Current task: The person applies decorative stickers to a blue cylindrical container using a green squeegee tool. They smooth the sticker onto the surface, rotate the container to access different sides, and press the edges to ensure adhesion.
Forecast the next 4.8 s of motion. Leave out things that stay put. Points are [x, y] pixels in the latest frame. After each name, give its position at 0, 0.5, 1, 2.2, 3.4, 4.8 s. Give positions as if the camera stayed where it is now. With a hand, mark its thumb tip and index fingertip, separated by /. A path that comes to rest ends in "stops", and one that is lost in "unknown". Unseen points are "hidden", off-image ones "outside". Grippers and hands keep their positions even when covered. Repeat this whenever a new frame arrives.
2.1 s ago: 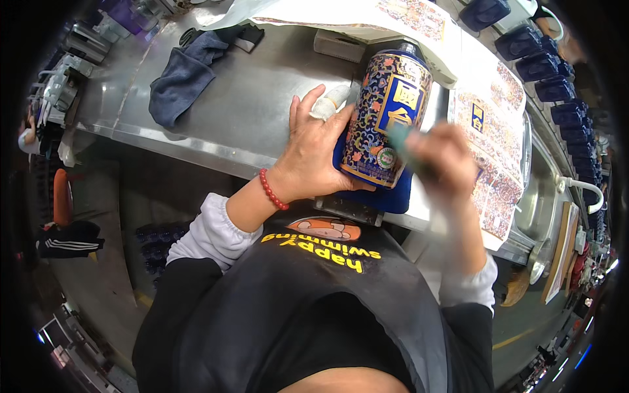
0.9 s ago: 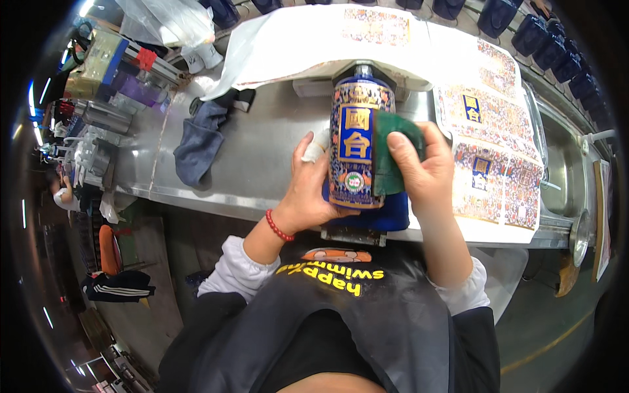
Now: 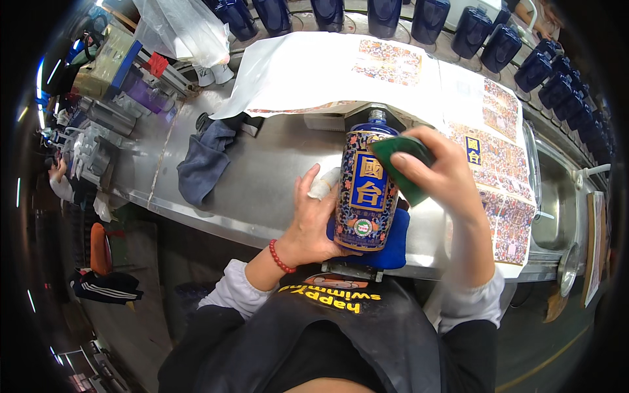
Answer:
green squeegee: [403, 167] [387, 166] [359, 180] [402, 170] [408, 212] [372, 276]
left hand: [362, 248]/[352, 182] [365, 243]/[339, 177] [366, 245]/[337, 176] [375, 242]/[343, 177] [374, 241]/[340, 173] [355, 252]/[342, 195]
right hand: [400, 162]/[401, 149] [383, 160]/[376, 141] [376, 183]/[360, 180] [406, 156]/[404, 133] [412, 201]/[419, 171] [384, 277]/[373, 266]

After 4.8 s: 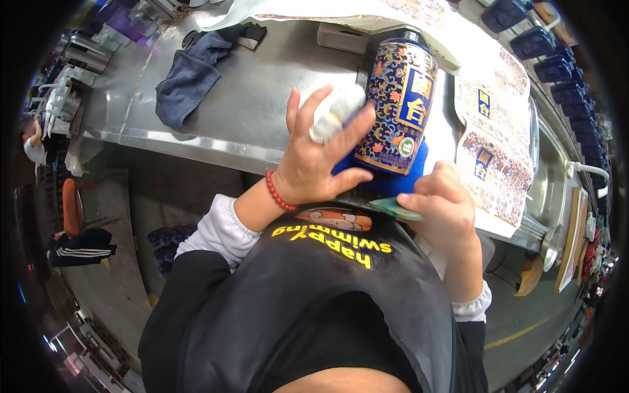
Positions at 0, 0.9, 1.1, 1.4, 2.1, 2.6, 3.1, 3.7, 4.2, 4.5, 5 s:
blue bottle with floral label: [398, 105] [401, 101] [401, 101] [398, 104] [393, 105] [395, 105] [391, 103] [391, 105] [402, 99] [407, 96] [401, 102]
green squeegee: [395, 208] [465, 128] [467, 154] [469, 156] [443, 69] [459, 102] [458, 100] [432, 114] [430, 134] [428, 133] [417, 137]
left hand: [375, 180]/[369, 112] [379, 154]/[406, 109] [389, 147]/[422, 114] [426, 101]/[440, 85] [368, 178]/[396, 132] [380, 181]/[367, 96] [380, 176]/[357, 92] [378, 174]/[361, 89] [392, 162]/[391, 48] [427, 145]/[434, 57] [381, 191]/[374, 79]
right hand: [405, 211]/[401, 196] [457, 121]/[462, 114] [465, 146]/[469, 143] [468, 151]/[472, 147] [437, 54]/[439, 48] [460, 81]/[456, 81] [464, 80]/[463, 70] [437, 100]/[437, 83] [435, 119]/[438, 106] [434, 121]/[437, 109] [421, 131]/[425, 114]

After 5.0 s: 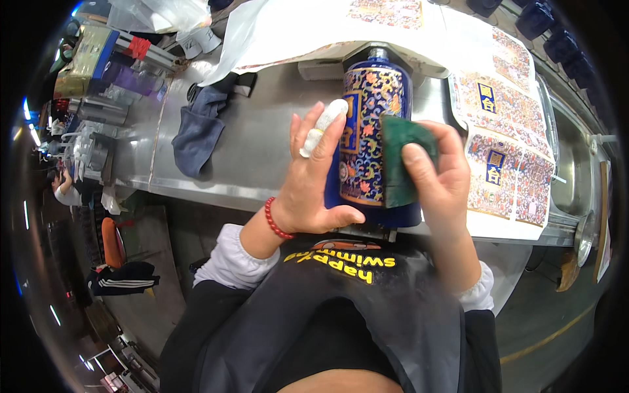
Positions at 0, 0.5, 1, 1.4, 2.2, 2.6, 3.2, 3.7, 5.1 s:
blue bottle with floral label: [374, 133] [376, 129] [375, 128] [379, 129] [382, 130] [378, 131] [378, 127] [378, 134] [357, 158]
green squeegee: [406, 160] [419, 163] [386, 217] [429, 122] [412, 146] [416, 142] [390, 182] hidden hidden
left hand: [369, 225]/[343, 115] [367, 198]/[341, 122] [372, 201]/[349, 124] [375, 202]/[342, 131] [379, 199]/[342, 126] [383, 199]/[338, 124] [378, 198]/[339, 123] [380, 205]/[348, 135] [370, 196]/[348, 160]
right hand: [408, 154]/[412, 133] [428, 186]/[428, 160] [390, 215]/[377, 206] [423, 139]/[423, 112] [409, 158]/[407, 142] [424, 133]/[425, 128] [389, 174]/[393, 147] [549, 140]/[540, 127] [515, 44]/[520, 43]

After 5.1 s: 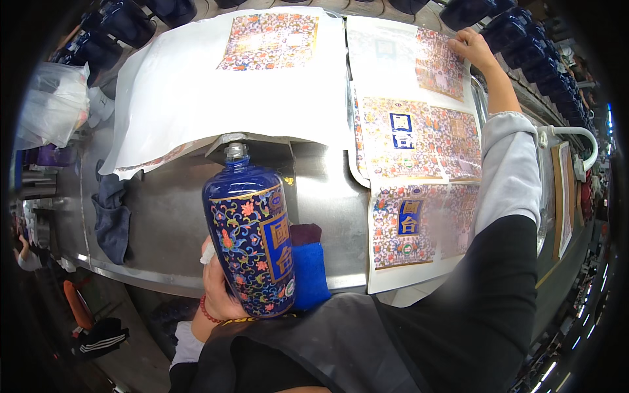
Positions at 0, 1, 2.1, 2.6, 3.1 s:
blue bottle with floral label: [252, 236] [238, 228] [264, 227] [259, 229] [213, 313]
floral decal sticker: [439, 64] [528, 75] [511, 170] [483, 150] [286, 336]
left hand: [266, 283]/[245, 235] [261, 273]/[235, 226] [287, 285]/[227, 231] [283, 282]/[222, 230] [265, 340]/[168, 257]
right hand: [447, 42]/[453, 40] [546, 90]/[548, 97] [527, 152]/[531, 152] [522, 125]/[537, 127] [387, 326]/[424, 363]

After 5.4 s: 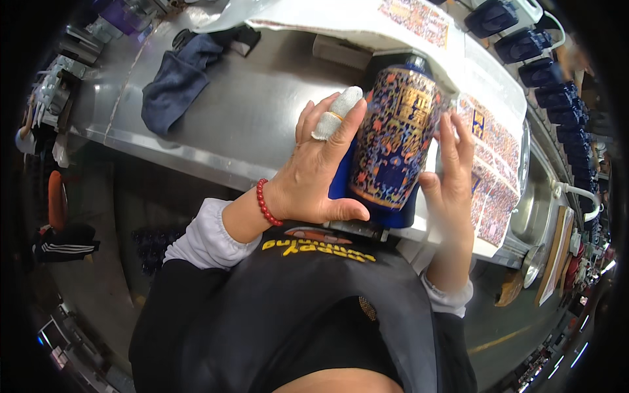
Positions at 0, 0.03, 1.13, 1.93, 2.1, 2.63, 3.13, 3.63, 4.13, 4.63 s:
blue bottle with floral label: [393, 140] [393, 141] [373, 125] [360, 112] [361, 110] [369, 111] [353, 108] [356, 113] [356, 111] [354, 108]
floral decal sticker: [395, 138] [396, 137] [388, 131] [391, 111] [391, 110] [397, 113] [383, 121] [385, 122] [384, 118] [382, 115]
left hand: [375, 212]/[365, 101] [372, 213]/[364, 106] [358, 198]/[335, 107] [399, 164]/[385, 81] [403, 163]/[386, 78] unknown
right hand: [414, 173]/[438, 114] [413, 175]/[438, 115] [409, 172]/[437, 112] [394, 141]/[423, 89] [393, 141]/[424, 86] [396, 140]/[421, 85] [406, 146]/[430, 90] [384, 177]/[420, 93] [383, 182]/[422, 91] [382, 180]/[417, 89]

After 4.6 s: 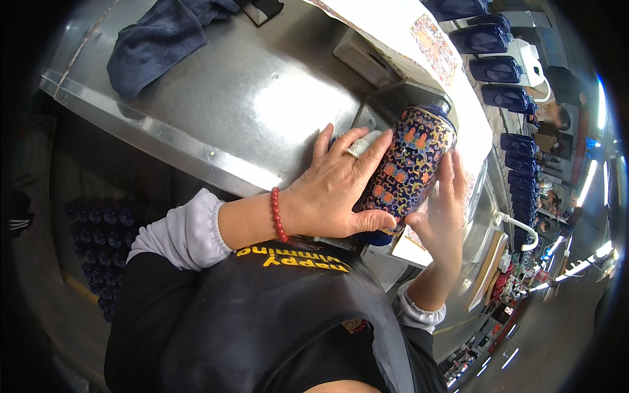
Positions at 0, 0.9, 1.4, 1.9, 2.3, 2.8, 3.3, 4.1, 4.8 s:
floral decal sticker: [412, 170] [410, 163] [409, 165] [410, 167] [410, 167] [415, 166] [421, 165] [419, 160] [419, 159]
left hand: [390, 230]/[384, 133] [383, 232]/[380, 132] [379, 235]/[379, 136] [389, 230]/[378, 135] [382, 231]/[377, 137] [372, 274]/[397, 199] [400, 258]/[419, 165] [425, 220]/[426, 128] [429, 210]/[428, 122]
right hand: [396, 224]/[442, 152] [400, 223]/[445, 145] [400, 219]/[448, 144] [402, 221]/[447, 144] [396, 222]/[447, 145] [393, 223]/[442, 151] [390, 228]/[435, 154] [381, 221]/[431, 152] [381, 221]/[432, 151]

